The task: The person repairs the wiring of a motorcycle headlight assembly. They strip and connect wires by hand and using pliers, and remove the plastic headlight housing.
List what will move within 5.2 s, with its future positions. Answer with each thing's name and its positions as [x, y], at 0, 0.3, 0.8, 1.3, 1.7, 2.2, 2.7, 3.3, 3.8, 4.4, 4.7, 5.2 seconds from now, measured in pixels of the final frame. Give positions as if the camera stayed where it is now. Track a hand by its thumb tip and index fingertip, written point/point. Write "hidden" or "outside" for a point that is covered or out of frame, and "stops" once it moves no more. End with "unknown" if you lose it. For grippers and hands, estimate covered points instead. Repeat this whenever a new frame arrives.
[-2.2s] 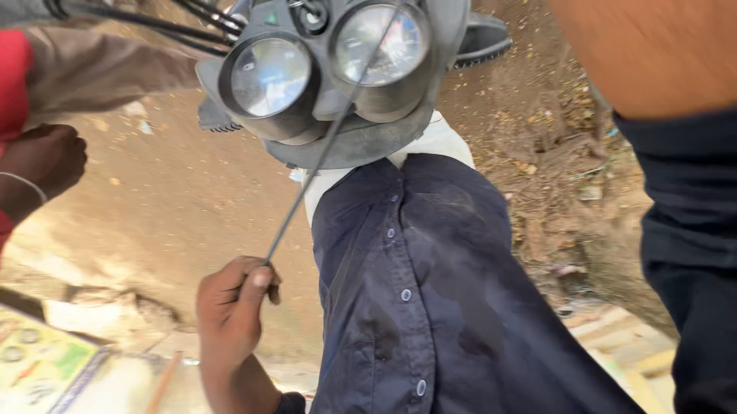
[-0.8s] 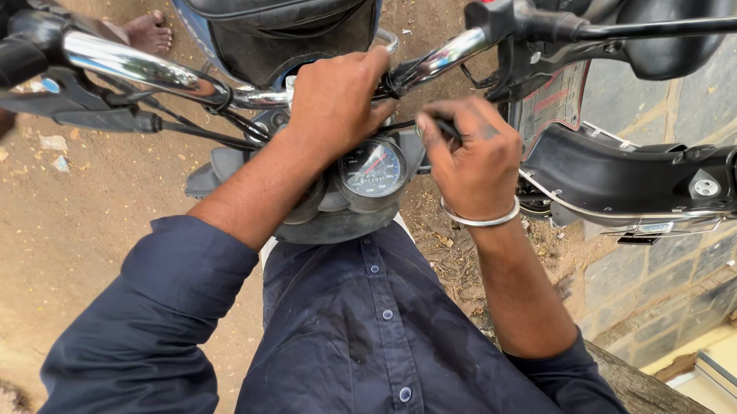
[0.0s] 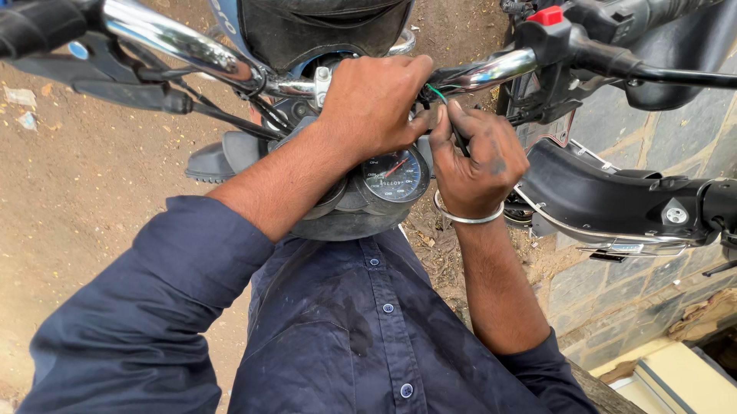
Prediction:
black cable with green and black wires: [454, 124] [456, 123] [427, 89] [476, 111] [535, 177] [486, 311] [489, 248] [442, 224] [616, 166] [467, 137] [469, 95] [416, 128]
motorcycle handlebar with gauges and headlight housing: [355, 179] [355, 179] [355, 179] [355, 179] [355, 179] [355, 179] [381, 191] [406, 161] [454, 228] stops
left hand: [430, 111]/[410, 83] [425, 109]/[405, 77] [414, 93]/[402, 83] [389, 130]/[389, 119] [399, 208]/[401, 205] outside [499, 170]/[494, 153] [502, 161]/[503, 149] [446, 320]/[448, 310] [337, 191]/[337, 192] [340, 171]/[349, 182] [332, 167]/[339, 177]
right hand: [441, 108]/[454, 108] [443, 108]/[459, 118] [426, 96]/[437, 91] [469, 150]/[474, 141] [480, 172]/[477, 161] [491, 295]/[506, 228] [511, 291]/[509, 245] [472, 140]/[456, 132] [634, 161]/[597, 167] [566, 216]/[538, 201] [566, 183]/[549, 164] [475, 160]/[460, 159]

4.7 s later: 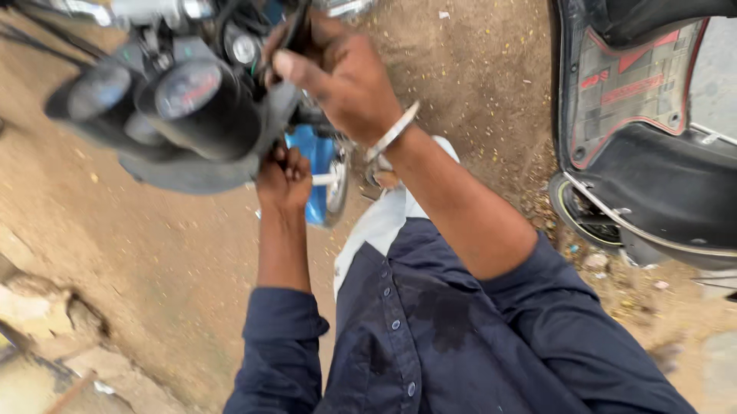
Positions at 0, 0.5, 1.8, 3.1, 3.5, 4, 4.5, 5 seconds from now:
black cable with green and black wires: [294, 34] [293, 83] [294, 98] [286, 199] [283, 215] [275, 251] [292, 243] [313, 226]
green-handled pliers: hidden hidden hidden hidden hidden [104, 3] [171, 206] [347, 245]
motorcycle handlebar with gauges and headlight housing: [147, 109] [147, 109] [147, 109] [147, 109] [150, 165] [190, 179] stops
left hand: [270, 140]/[275, 149] [267, 139]/[273, 147] [277, 168]/[285, 176] [288, 228]/[294, 209] [279, 238]/[287, 222] [270, 257]/[271, 248] [285, 258]/[295, 249] [310, 230]/[310, 215]
right hand: [278, 67]/[273, 56] [288, 86]/[277, 89] [272, 129]/[265, 115] [305, 248]/[314, 237] [198, 123]/[193, 102] outside [320, 405]/[326, 353] [322, 260]/[330, 236]

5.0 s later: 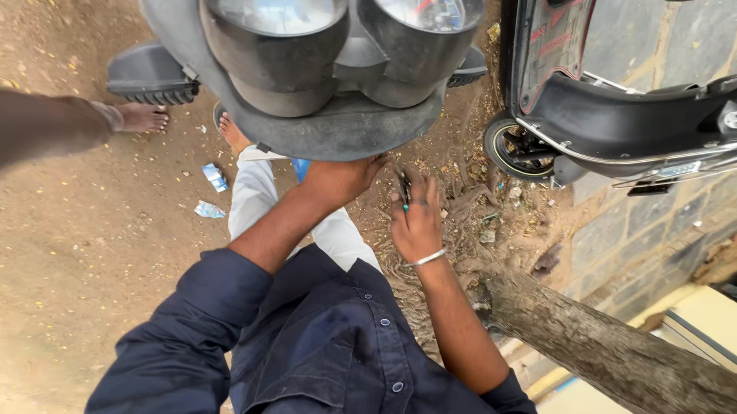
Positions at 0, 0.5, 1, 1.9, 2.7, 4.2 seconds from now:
black cable with green and black wires: [387, 161] [390, 156] [395, 161] [397, 141] [393, 142] [400, 138]
green-handled pliers: [404, 191] [404, 187] [401, 183] [395, 187] [386, 179] [391, 169]
left hand: [385, 165]/[381, 150] [386, 163]/[387, 156] [382, 173]/[389, 161] [393, 149]/[404, 150] [397, 153]/[389, 148] [387, 145]/[400, 135]
right hand: [399, 200]/[410, 169] [399, 194]/[409, 165] [396, 187]/[403, 163] [386, 176]/[379, 179] [386, 172]/[403, 147] [393, 163]/[408, 142]

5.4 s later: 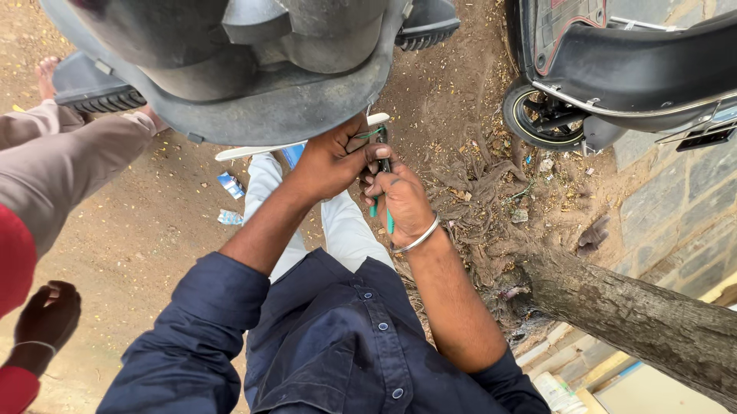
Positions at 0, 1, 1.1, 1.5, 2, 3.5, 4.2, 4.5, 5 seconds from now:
black cable with green and black wires: [366, 135] [372, 130] [372, 131] [370, 129] [378, 129] [361, 124] [370, 119] [377, 117] [377, 117]
green-handled pliers: [383, 173] [388, 159] [388, 157] [427, 150] [419, 148] [385, 157] [394, 161] [423, 169] [408, 165]
left hand: [382, 148]/[366, 148] [388, 153]/[365, 151] [390, 152]/[370, 149] [379, 152]/[366, 144] [383, 142]/[378, 135] [377, 128]/[368, 140] [372, 128]/[373, 121] [350, 139]/[349, 139] [299, 109]/[298, 113]
right hand: [374, 188]/[371, 167] [383, 179]/[365, 152] [383, 182]/[368, 152] [402, 149]/[402, 139] [398, 142]/[402, 140] [367, 162]/[368, 148] [377, 162]/[377, 157] [421, 162]/[421, 158] [407, 162]/[389, 159]

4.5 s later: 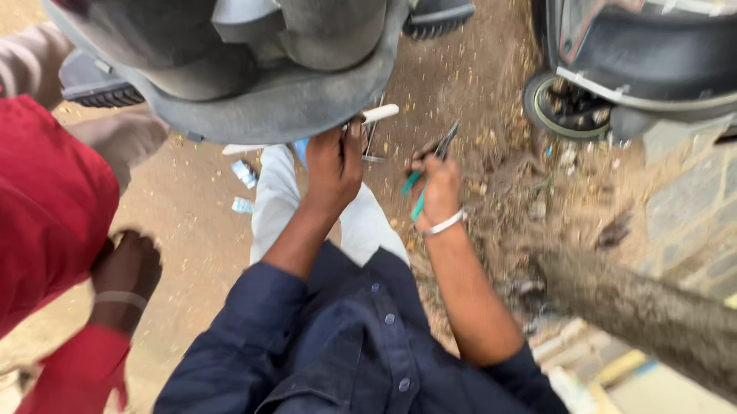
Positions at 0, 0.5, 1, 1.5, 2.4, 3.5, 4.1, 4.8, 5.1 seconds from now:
green-handled pliers: [428, 168] [414, 163] [411, 164] [369, 125] [374, 175] [373, 166] [352, 152] [326, 135] [320, 149]
left hand: [355, 134]/[355, 134] [305, 98]/[304, 102] [332, 82]/[333, 85] [329, 101]/[335, 97] [271, 91]/[263, 83] [298, 113]/[273, 102] [265, 115]/[255, 107] [278, 119]/[277, 118] [276, 122]/[273, 126]
right hand: [427, 161]/[428, 157] [413, 160]/[395, 156] [406, 168]/[389, 152] [372, 86]/[362, 78] [354, 166]/[363, 146] [355, 164]/[368, 163] [306, 98]/[308, 81] [312, 121]/[315, 104] [318, 104]/[309, 78]

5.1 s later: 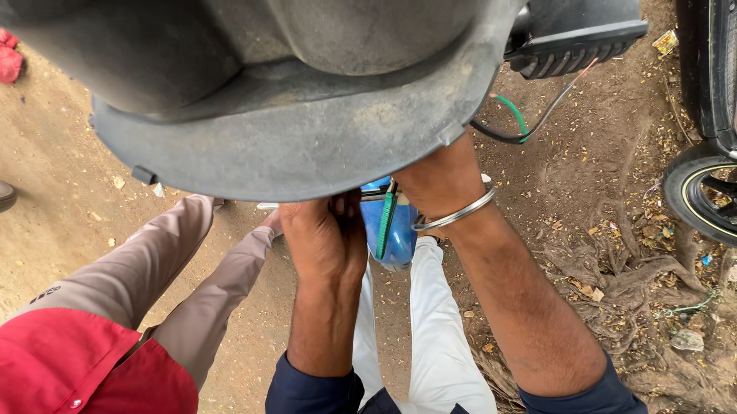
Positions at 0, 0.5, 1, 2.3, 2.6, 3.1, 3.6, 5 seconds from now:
green-handled pliers: [389, 207] [374, 224] [376, 234] [383, 229] [390, 229] [563, 230] [356, 287] hidden
left hand: [325, 171]/[320, 178] [335, 181]/[330, 175] [332, 180]/[322, 161] [327, 179]/[324, 157] [328, 179]/[325, 159] [331, 153]/[330, 134] [333, 175]/[331, 162] [333, 209]/[328, 206]
right hand: [388, 145]/[374, 107] [385, 172]/[382, 145] [379, 138]/[376, 109] [387, 155]/[397, 118] [394, 160]/[402, 109] [600, 158]/[563, 143] [353, 278]/[323, 260] [354, 207]/[369, 178]

